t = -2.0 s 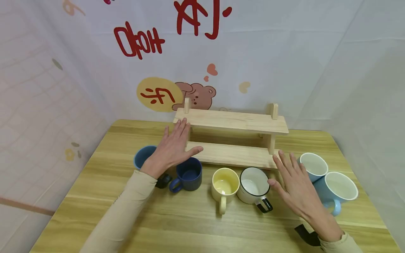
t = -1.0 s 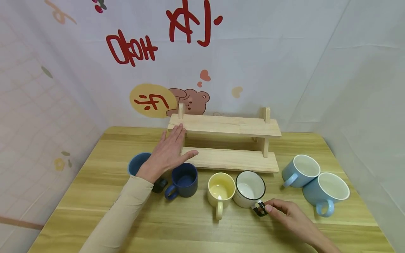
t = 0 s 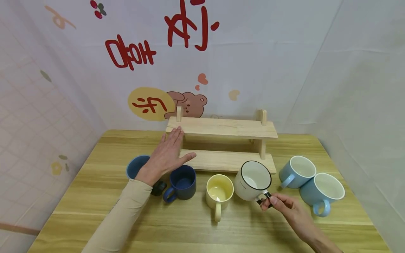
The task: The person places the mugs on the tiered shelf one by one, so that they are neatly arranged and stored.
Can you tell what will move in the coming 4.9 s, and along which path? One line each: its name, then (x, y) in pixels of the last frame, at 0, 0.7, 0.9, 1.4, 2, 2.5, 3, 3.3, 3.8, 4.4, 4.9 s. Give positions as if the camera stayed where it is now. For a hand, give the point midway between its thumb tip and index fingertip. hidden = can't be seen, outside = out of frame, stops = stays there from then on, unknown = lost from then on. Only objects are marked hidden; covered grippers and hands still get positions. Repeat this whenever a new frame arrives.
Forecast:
white mug with black rim and handle: (253, 181) (262, 146) (262, 137) (261, 122) (257, 117) (254, 117) stops
right hand: (269, 204) (273, 169) (273, 159) (268, 140) (260, 129) (256, 127) (262, 131) (268, 148) (247, 188) (231, 215) (217, 220)

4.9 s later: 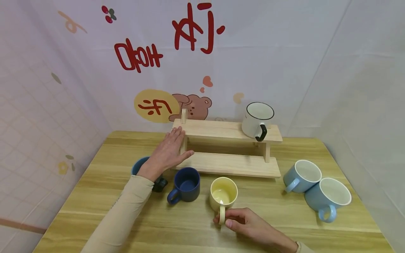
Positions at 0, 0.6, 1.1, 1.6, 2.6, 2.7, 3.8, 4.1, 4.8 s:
yellow mug: (223, 195) (225, 195) (230, 184) (233, 169) (235, 143) (236, 140) (229, 118) stops
right hand: (221, 222) (233, 221) (238, 209) (241, 194) (241, 165) (241, 162) (228, 131) stops

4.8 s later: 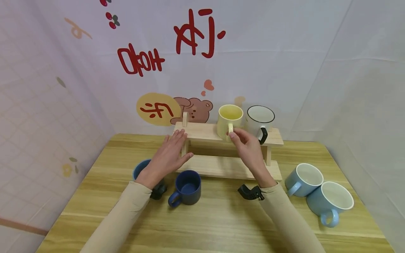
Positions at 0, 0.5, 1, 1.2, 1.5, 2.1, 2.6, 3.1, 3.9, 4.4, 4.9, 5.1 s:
navy blue mug: (188, 188) (188, 188) (188, 188) (188, 188) (188, 188) (188, 187) (188, 186) (189, 174) (195, 140) (200, 124) (202, 119) (202, 119)
left hand: (189, 145) (186, 160) (177, 183) (175, 189) (171, 194) (175, 200) (175, 200) (175, 192) (186, 156) (195, 140) (200, 132) (201, 131)
right hand: (230, 132) (237, 159) (238, 179) (239, 181) (240, 183) unknown

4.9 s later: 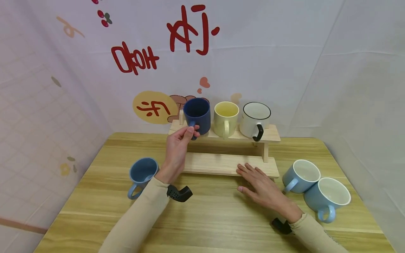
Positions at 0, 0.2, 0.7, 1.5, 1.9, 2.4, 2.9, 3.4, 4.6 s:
left hand: (196, 130) (196, 129) (198, 127) (198, 129) (189, 138) (164, 154) (129, 170) (121, 182) (134, 193)

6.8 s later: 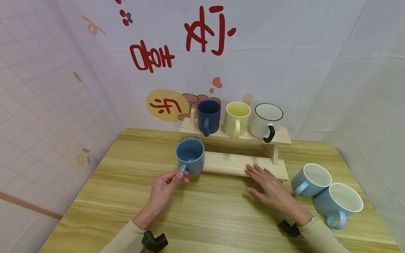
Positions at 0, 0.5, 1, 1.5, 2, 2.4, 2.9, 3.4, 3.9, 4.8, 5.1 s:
steel blue mug: (190, 157) (193, 152) (197, 150) stops
left hand: (185, 175) (191, 168) (197, 166) (201, 165) (201, 165) (190, 166) (183, 163) (185, 161) (184, 162) (183, 160) (183, 158)

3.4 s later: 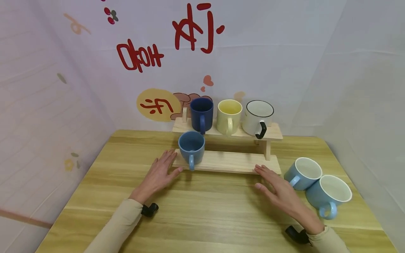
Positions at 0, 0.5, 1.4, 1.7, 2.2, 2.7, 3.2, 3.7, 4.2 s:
small light blue mug with white interior: (303, 174) (303, 174) (303, 174) (303, 174) (303, 173) (302, 172) (307, 165) (283, 161) (254, 158)
right hand: (257, 179) (289, 186) (297, 189) (298, 187) (293, 183) (298, 184) (303, 183) (282, 183) (253, 180)

